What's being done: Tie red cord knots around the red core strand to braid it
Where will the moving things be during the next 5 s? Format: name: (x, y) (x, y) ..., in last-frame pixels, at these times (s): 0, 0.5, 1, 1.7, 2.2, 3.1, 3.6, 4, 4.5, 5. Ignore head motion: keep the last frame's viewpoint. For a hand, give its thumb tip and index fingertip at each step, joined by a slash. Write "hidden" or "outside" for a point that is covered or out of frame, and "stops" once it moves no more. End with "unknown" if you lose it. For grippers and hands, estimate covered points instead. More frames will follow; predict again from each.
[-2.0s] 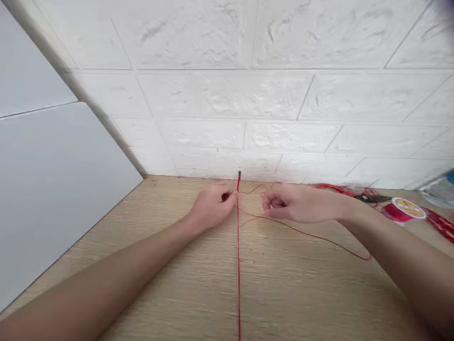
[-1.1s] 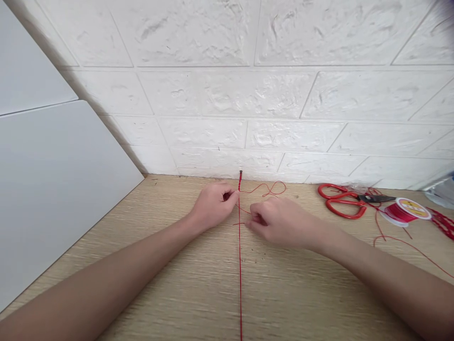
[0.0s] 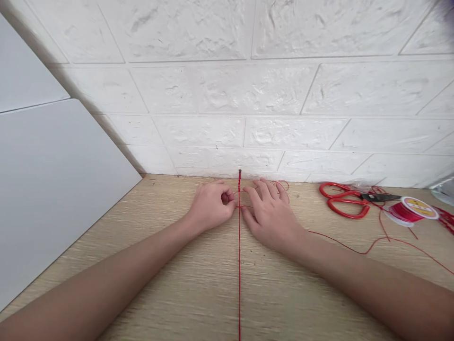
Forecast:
thin red knotting cord: (281, 183) (281, 183) (278, 184) (269, 188) (232, 198) (237, 197) (230, 191) (221, 187) (207, 188) (224, 188)
thin red knotting cord: (340, 243) (341, 244) (335, 240) (332, 238) stops
left hand: (235, 202)/(232, 205) (235, 205)/(234, 209) (237, 197)/(233, 202) (227, 174)/(221, 178) (215, 180)/(211, 168) (235, 209)/(246, 194) (227, 186)/(228, 174) (234, 195)/(231, 171) (238, 207)/(245, 187) (222, 184)/(221, 170)
right hand: (247, 207)/(245, 192) (247, 208)/(246, 194) (248, 208)/(236, 198) (247, 209)/(239, 209) (246, 209)/(238, 210) (247, 208)/(244, 213) (247, 208)/(241, 211) stops

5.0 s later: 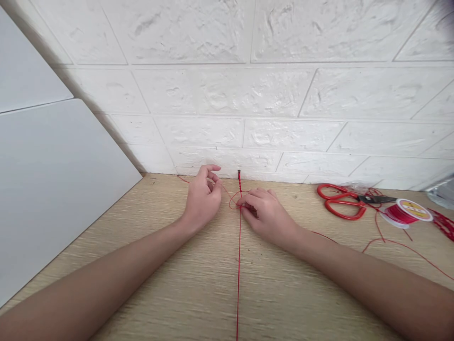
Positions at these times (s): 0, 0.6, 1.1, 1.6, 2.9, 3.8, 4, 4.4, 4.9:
thin red knotting cord: (223, 188) (208, 185) (219, 184) (204, 183) (203, 185) (202, 181) (203, 180) (218, 181) (217, 182)
left hand: (221, 183)/(220, 170) (238, 205)/(246, 194) (219, 182)/(222, 176) (236, 205)/(243, 190) (233, 207)/(244, 191) (233, 195)/(232, 202) (229, 191)/(227, 197) (219, 182)/(218, 189) (216, 182)/(217, 186)

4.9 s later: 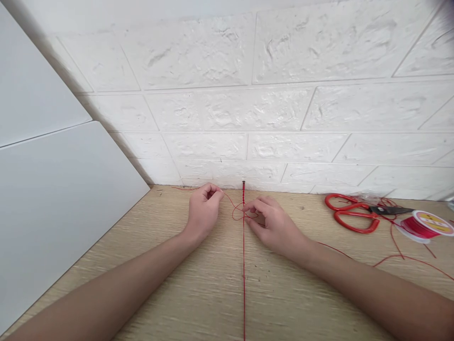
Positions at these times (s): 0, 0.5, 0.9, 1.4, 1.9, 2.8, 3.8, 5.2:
thin red knotting cord: (223, 193) (209, 190) stops
left hand: (222, 194)/(222, 197) (229, 205)/(233, 202) (232, 207)/(237, 207) (233, 216)/(242, 207) (231, 218)/(241, 206) (233, 216)/(243, 202) (238, 211)/(240, 213) (235, 209)/(231, 219)
right hand: (251, 218)/(244, 214) (252, 220)/(245, 214) (253, 221)/(244, 215) (252, 220)/(245, 216) (254, 221)/(255, 224) (260, 225)/(248, 211) (258, 221)/(255, 220) (257, 216)/(252, 214)

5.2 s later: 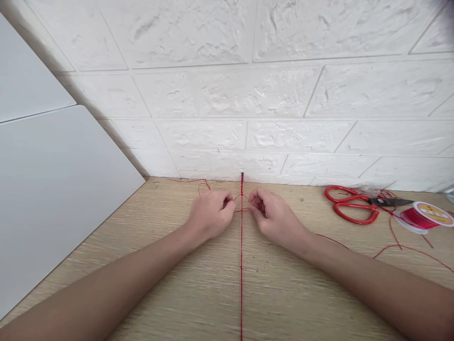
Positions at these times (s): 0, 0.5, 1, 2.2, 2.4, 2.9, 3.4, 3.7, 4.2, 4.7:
thin red knotting cord: (335, 241) (334, 241) (335, 241) (336, 242) (334, 240) (333, 240) (246, 199) (248, 198) (249, 197) (248, 194)
left hand: (232, 201)/(228, 211) (233, 211)/(228, 217) (235, 208)/(233, 209) (231, 201)/(233, 192) (237, 201)/(236, 201) (229, 198)/(228, 201) (235, 197)/(234, 200) (234, 196)/(232, 200) (233, 194)/(230, 200) (237, 197)/(237, 197)
right hand: (255, 208)/(250, 206) (258, 215)/(250, 202) (254, 211)/(255, 213) (249, 207)/(251, 206) (251, 206)/(251, 209) (255, 203)/(256, 205) (251, 201)/(253, 206) (255, 199)/(255, 205) (257, 199)/(256, 204) (249, 203)/(244, 196)

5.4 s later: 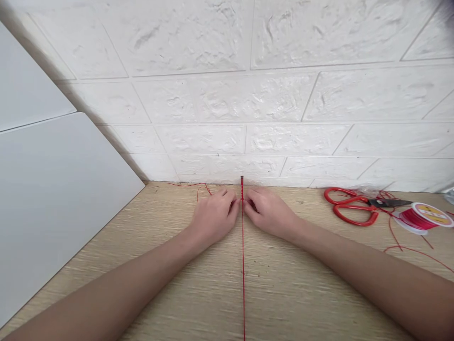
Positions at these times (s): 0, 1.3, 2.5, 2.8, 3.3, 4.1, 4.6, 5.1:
thin red knotting cord: (206, 188) (208, 190) (208, 189) (207, 190) (243, 228) (243, 213) (258, 221) (325, 242)
thin red knotting cord: (245, 201) (246, 200) (309, 219) stops
left hand: (237, 201)/(233, 208) (235, 205)/(231, 217) (237, 215)/(230, 226) (243, 219)/(234, 230) (236, 201)/(238, 200) (236, 198)/(238, 206) (235, 189)/(233, 209) (231, 186)/(230, 209)
right hand: (246, 202)/(250, 209) (250, 201)/(254, 207) (248, 208)/(235, 200) (246, 211)/(236, 210) (248, 203)/(242, 204) (264, 192)/(262, 204) (249, 195)/(257, 207) unknown

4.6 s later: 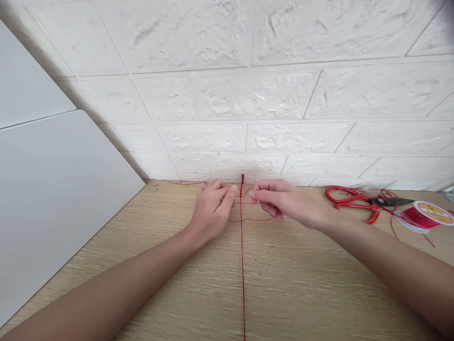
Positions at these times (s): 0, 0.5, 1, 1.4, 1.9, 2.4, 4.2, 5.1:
thin red knotting cord: (259, 220) (326, 241) (319, 275) (318, 275) (315, 274) (316, 275) (311, 273) (247, 227)
thin red knotting cord: (251, 189) (251, 189) (311, 217) (303, 216) (279, 223) (279, 206) (266, 197) (265, 197)
left hand: (236, 188)/(234, 208) (232, 184)/(231, 207) (231, 183)/(233, 206) (232, 183)/(233, 206) (232, 184)/(234, 206) (232, 183)/(233, 206) (234, 187)/(233, 207) (242, 213)/(239, 217)

